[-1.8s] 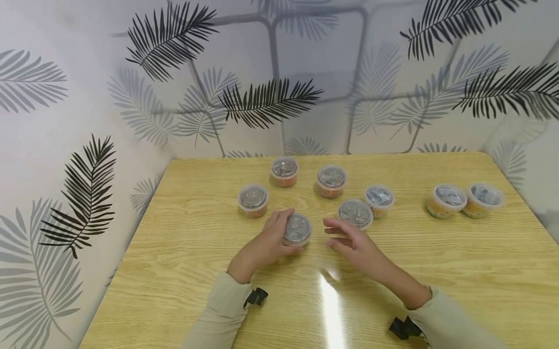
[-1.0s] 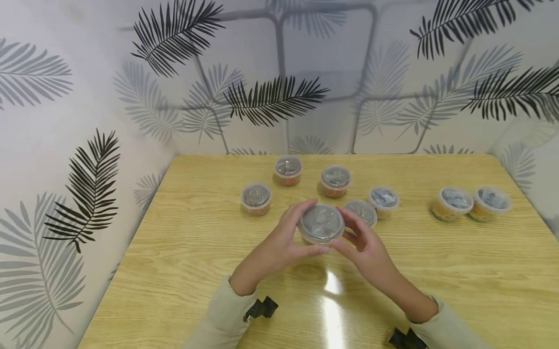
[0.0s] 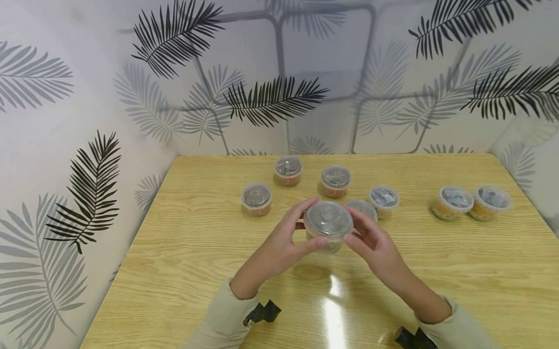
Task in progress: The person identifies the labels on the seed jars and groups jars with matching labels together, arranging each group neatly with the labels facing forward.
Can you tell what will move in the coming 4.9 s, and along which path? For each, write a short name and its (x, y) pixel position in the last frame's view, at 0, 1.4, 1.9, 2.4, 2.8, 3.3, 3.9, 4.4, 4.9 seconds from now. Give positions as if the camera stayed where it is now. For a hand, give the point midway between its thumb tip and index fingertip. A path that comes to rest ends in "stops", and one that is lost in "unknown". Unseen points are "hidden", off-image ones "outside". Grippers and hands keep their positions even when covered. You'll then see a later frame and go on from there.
pale-label seed jar with clear lid: (328, 224) (314, 219) (306, 219) stops
left hand: (320, 214) (309, 213) (302, 212) (299, 212) unknown
right hand: (341, 218) (325, 215) (316, 215) (313, 215) (313, 214) (318, 216) (357, 207) (364, 208) (363, 211)

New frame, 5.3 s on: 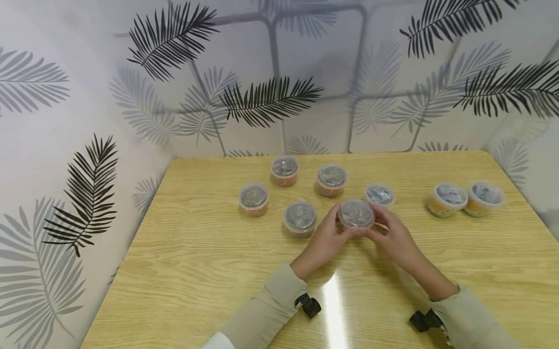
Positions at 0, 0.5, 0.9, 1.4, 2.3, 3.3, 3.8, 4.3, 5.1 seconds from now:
left hand: (350, 211) (351, 206) (350, 206) (340, 203) (345, 206) stops
right hand: (358, 211) (369, 204) (370, 205) (368, 204) (364, 205) (370, 205) (363, 208) (370, 206) (365, 209)

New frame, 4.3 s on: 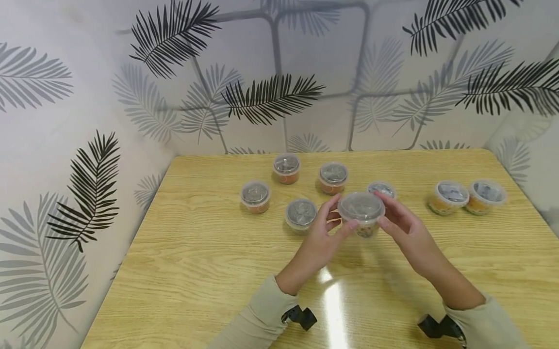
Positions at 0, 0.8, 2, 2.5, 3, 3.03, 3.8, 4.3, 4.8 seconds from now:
pale-label seed jar with clear lid: (361, 212) (359, 214) (344, 223) (342, 224) (340, 220) (340, 220) (338, 219) stops
left hand: (344, 205) (347, 207) (337, 217) (335, 217) (333, 217) (333, 217) (331, 220) (330, 224) (328, 224)
right hand: (372, 203) (366, 207) (353, 217) (348, 217) (344, 214) (344, 214) (343, 211) stops

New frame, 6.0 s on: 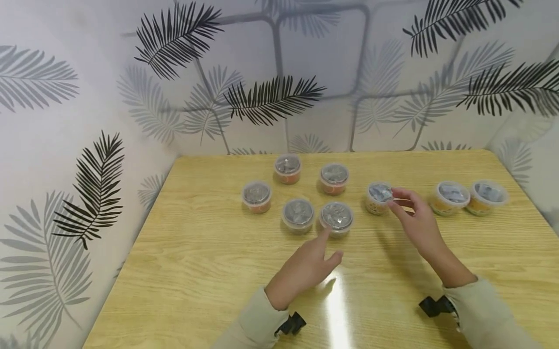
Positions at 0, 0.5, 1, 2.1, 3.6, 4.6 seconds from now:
yellow-label seed jar: (379, 198) (379, 198) (381, 197) (387, 190) (393, 197) (414, 204)
left hand: (334, 231) (361, 197) (367, 188) (370, 180) (377, 189) (399, 197)
right hand: (381, 194) (382, 189) (380, 190) (390, 184) (397, 193) (413, 201)

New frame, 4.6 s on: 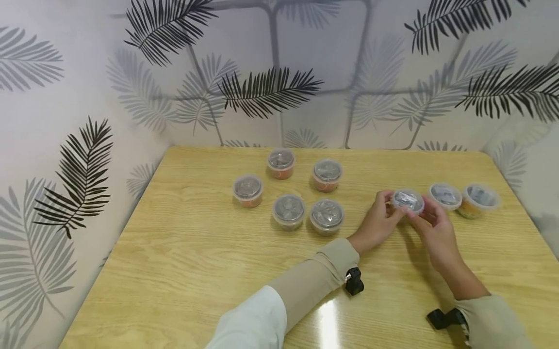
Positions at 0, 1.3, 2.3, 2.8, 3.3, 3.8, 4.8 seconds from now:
left hand: (392, 197) (397, 194) (271, 178) (243, 185) (241, 188) (244, 188) (238, 184)
right hand: (406, 202) (418, 199) (309, 195) (267, 184) (257, 183) (256, 184) (256, 176)

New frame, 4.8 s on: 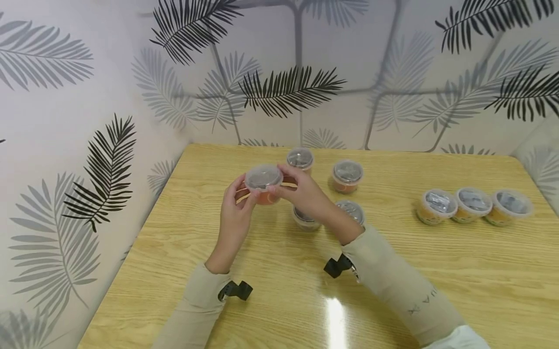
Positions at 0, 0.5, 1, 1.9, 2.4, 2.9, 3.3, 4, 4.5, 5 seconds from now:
red-label seed jar: (264, 183) (260, 188) (262, 190) (265, 227) (266, 223) (256, 221) (255, 221) (249, 218) (249, 214) (244, 213)
left hand: (257, 182) (253, 182) (254, 184) (260, 200) (263, 201) (256, 205) (255, 207) (247, 208) (245, 205) (246, 198)
right hand: (275, 175) (272, 181) (269, 182) (258, 212) (260, 208) (259, 201) (262, 206) (260, 207) (262, 206) (267, 202)

